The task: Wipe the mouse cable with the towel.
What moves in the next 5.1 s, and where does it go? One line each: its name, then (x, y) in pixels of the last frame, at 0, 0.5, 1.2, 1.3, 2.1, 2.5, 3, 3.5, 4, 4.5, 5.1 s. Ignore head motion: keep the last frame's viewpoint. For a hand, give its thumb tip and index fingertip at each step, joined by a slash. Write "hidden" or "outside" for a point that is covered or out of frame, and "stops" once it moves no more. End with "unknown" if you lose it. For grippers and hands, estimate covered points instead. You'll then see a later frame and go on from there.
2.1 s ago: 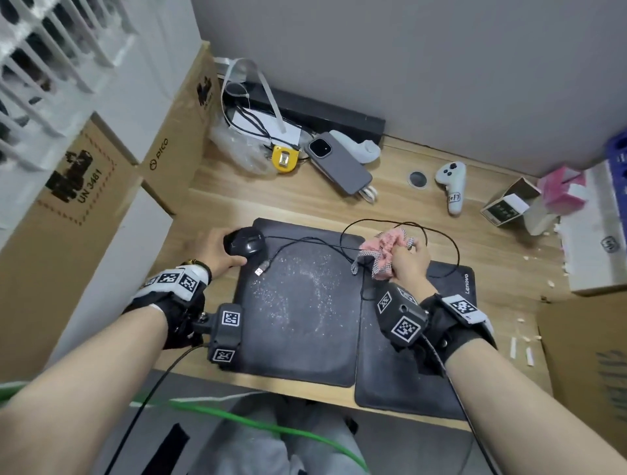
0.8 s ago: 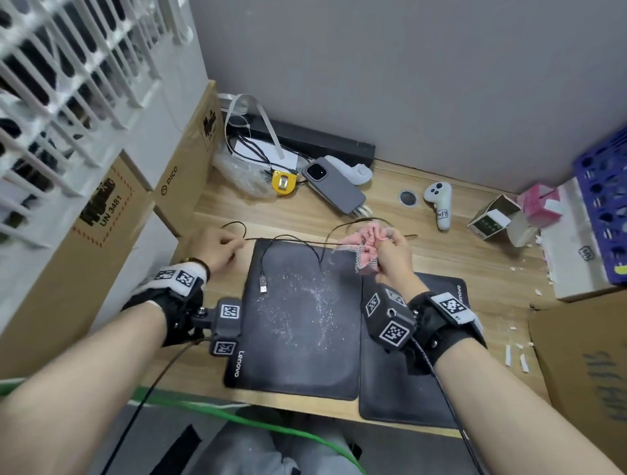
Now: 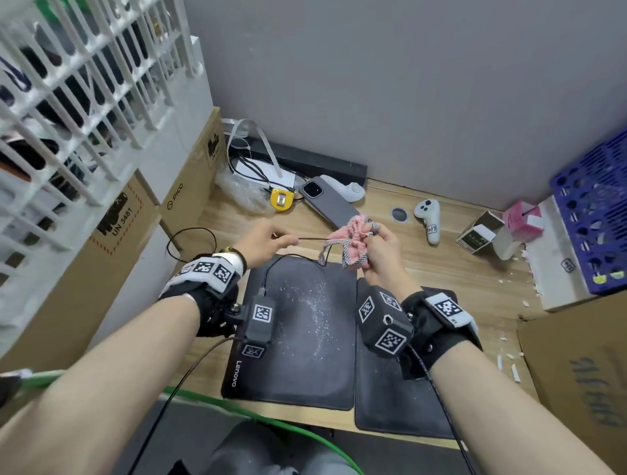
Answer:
pink towel: (354, 240) (347, 242) (328, 230) (325, 234) (298, 269) (303, 271) (302, 261) (310, 244) (315, 239) (328, 237) (303, 250)
black mouse cable: (312, 239) (274, 236) (290, 231) (288, 235) (280, 265) (279, 267) (277, 260) (281, 238) (277, 234) (282, 234) (271, 282)
left hand: (298, 240)/(296, 248) (215, 239)/(227, 218) (272, 226)/(275, 234) (269, 229)/(272, 238) (311, 226)/(303, 237) (304, 244)/(290, 260) (286, 241)/(281, 258) (268, 232)/(271, 244) (251, 230)/(256, 242) (250, 230)/(256, 241) (293, 242)/(304, 231)
right hand: (364, 248)/(361, 232) (357, 248)/(352, 235) (335, 228)/(342, 209) (333, 233)/(336, 215) (304, 256)/(290, 241) (302, 259)/(292, 250) (309, 243)/(316, 226) (322, 232)/(324, 212) (325, 231)/(337, 211) (340, 231)/(354, 211) (306, 250)/(313, 200)

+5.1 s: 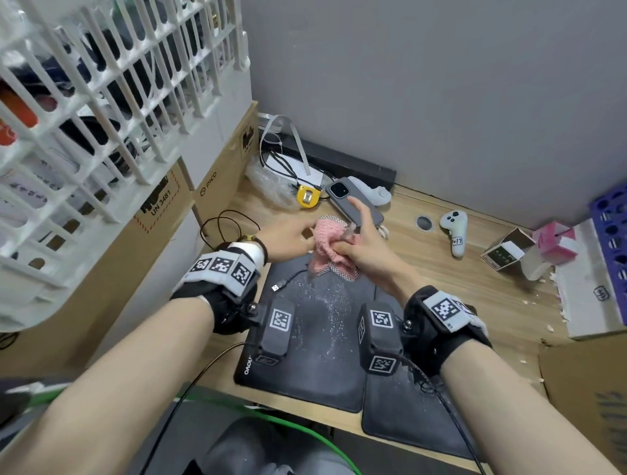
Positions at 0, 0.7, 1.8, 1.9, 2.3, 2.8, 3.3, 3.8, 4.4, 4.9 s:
pink towel: (329, 248) (353, 264) (326, 252) (334, 257) (331, 239) (325, 235) (325, 249) (331, 254) (343, 273) (346, 269)
black mouse cable: (294, 275) (321, 228) (291, 264) (313, 216) (312, 213) (315, 206) (306, 219) (300, 208) (294, 219) (317, 232)
left hand: (319, 239)/(331, 229) (316, 221)/(320, 218) (315, 211)/(316, 212) (302, 200)/(305, 201) (306, 203)/(312, 208) (315, 195)/(315, 200) (292, 199)/(307, 188) (280, 202)/(274, 179) (247, 175)/(254, 181) (323, 219)/(321, 227)
right hand: (332, 248)/(344, 199) (346, 234)/(339, 235) (328, 226)/(325, 232) (340, 234)/(334, 236) (323, 211)/(318, 201) (322, 205)/(328, 208) (326, 216)/(329, 220) (311, 217)/(330, 236) (332, 236)/(350, 251) (333, 234)/(347, 248)

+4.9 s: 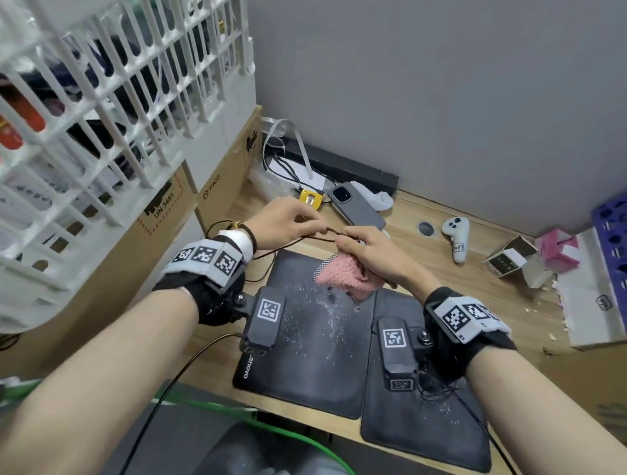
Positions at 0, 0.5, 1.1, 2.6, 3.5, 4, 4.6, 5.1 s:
pink towel: (347, 274) (358, 281) (373, 298) (409, 321) (381, 301) (361, 232) (309, 255) (358, 273)
black mouse cable: (318, 237) (322, 239) (329, 241) (340, 266) (335, 259) (334, 251) (306, 296) (292, 229)
left hand: (325, 224)/(323, 232) (271, 207)/(270, 188) (305, 208)/(317, 216) (295, 250)/(309, 239) (308, 245)/(314, 233) (326, 239)/(323, 246) (293, 227)/(299, 234) (236, 208)/(239, 208)
right hand: (335, 239)/(349, 254) (347, 244)/(356, 262) (363, 269)/(372, 280) (392, 292)/(400, 306) (369, 277)/(374, 295) (366, 219)/(363, 206) (305, 238)/(299, 244) (359, 261)/(362, 276)

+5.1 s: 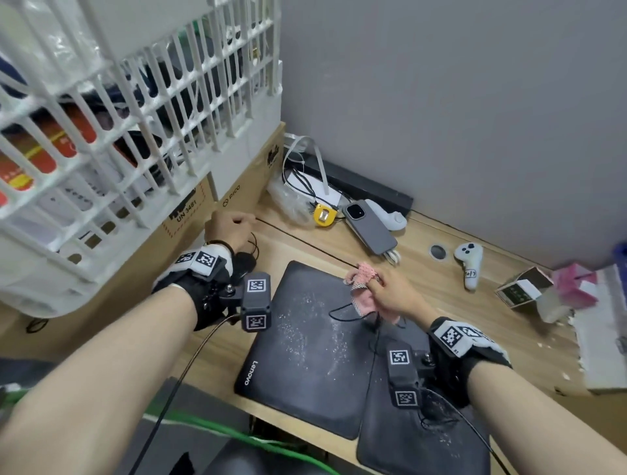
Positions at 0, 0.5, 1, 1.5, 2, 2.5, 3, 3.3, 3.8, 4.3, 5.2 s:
pink towel: (365, 291) (340, 272) (377, 298) (351, 276) (392, 290) (370, 268) (414, 300) (400, 296) (395, 276) (417, 274) (417, 293)
black mouse cable: (304, 242) (316, 301) (314, 237) (326, 322) (320, 236) (341, 297) (348, 234) (316, 230) (316, 260) (396, 221) (350, 261)
left hand: (252, 218)/(255, 218) (332, 243)/(327, 243) (264, 205)/(261, 218) (337, 231)/(330, 244) (272, 206)/(267, 220) (359, 242)/(347, 254) (298, 204)/(293, 214) (275, 219)/(272, 212) (391, 232)/(383, 235) (402, 210)/(390, 211) (407, 231)/(395, 232)
right hand: (367, 279)/(369, 294) (343, 258)/(344, 268) (380, 282)/(377, 297) (351, 257)/(347, 267) (397, 278)/(396, 289) (377, 256)/(376, 268) (424, 293)/(418, 304) (404, 282)/(400, 291) (401, 256)/(392, 262) (423, 246)/(412, 248) (425, 270)/(411, 262)

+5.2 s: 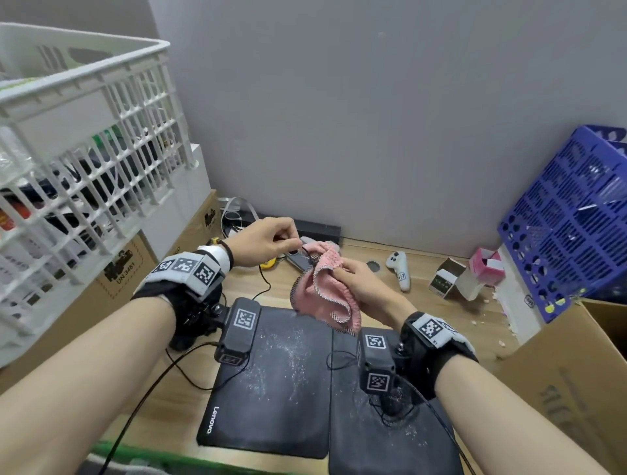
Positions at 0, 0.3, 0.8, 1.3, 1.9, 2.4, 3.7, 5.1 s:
pink towel: (325, 289) (328, 290) (336, 291) (344, 295) (345, 304) (325, 296) (299, 338) (293, 361)
black mouse cable: (265, 276) (273, 284) (271, 292) (277, 297) (279, 297) (268, 293) (224, 308) (211, 307)
left hand: (301, 242)/(294, 245) (309, 246)/(306, 254) (322, 258)/(316, 275) (323, 253)/(319, 266) (328, 261)/(323, 274) (311, 257)/(310, 266) (236, 327)/(236, 334) (205, 349)/(208, 353)
right hand: (326, 269)/(315, 266) (324, 275)/(313, 266) (327, 274)/(318, 270) (342, 267)/(319, 268) (330, 273)/(328, 274) (322, 259)/(308, 263) (294, 315)/(285, 318) (298, 347)/(291, 336)

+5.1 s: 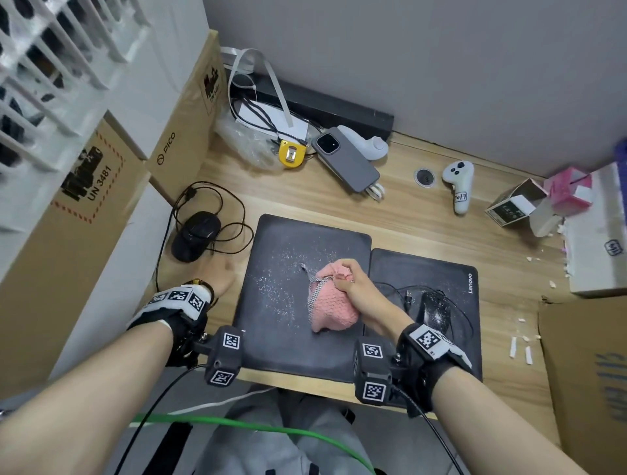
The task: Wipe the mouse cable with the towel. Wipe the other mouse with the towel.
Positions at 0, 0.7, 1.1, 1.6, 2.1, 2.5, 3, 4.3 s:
pink towel: (331, 298) (388, 295) (474, 293) (485, 361) (472, 360) (475, 359) (481, 344) (482, 336)
dusty black mouse: (434, 311) (434, 311) (434, 311) (434, 311) (440, 314) (452, 305) (431, 305) (439, 315)
left hand: (223, 269)/(227, 270) (367, 263)/(368, 271) (479, 285)/(474, 279) (437, 299)/(447, 301) (435, 306)/(446, 306) (457, 291)/(463, 301) (436, 290)/(441, 303) (448, 297)/(473, 302)
right hand: (336, 281)/(329, 269) (392, 266)/(388, 272) (491, 275)/(467, 279) (477, 345)/(486, 343) (468, 343)/(470, 337) (469, 340)/(460, 330) (480, 319)/(477, 321) (484, 319)/(483, 313)

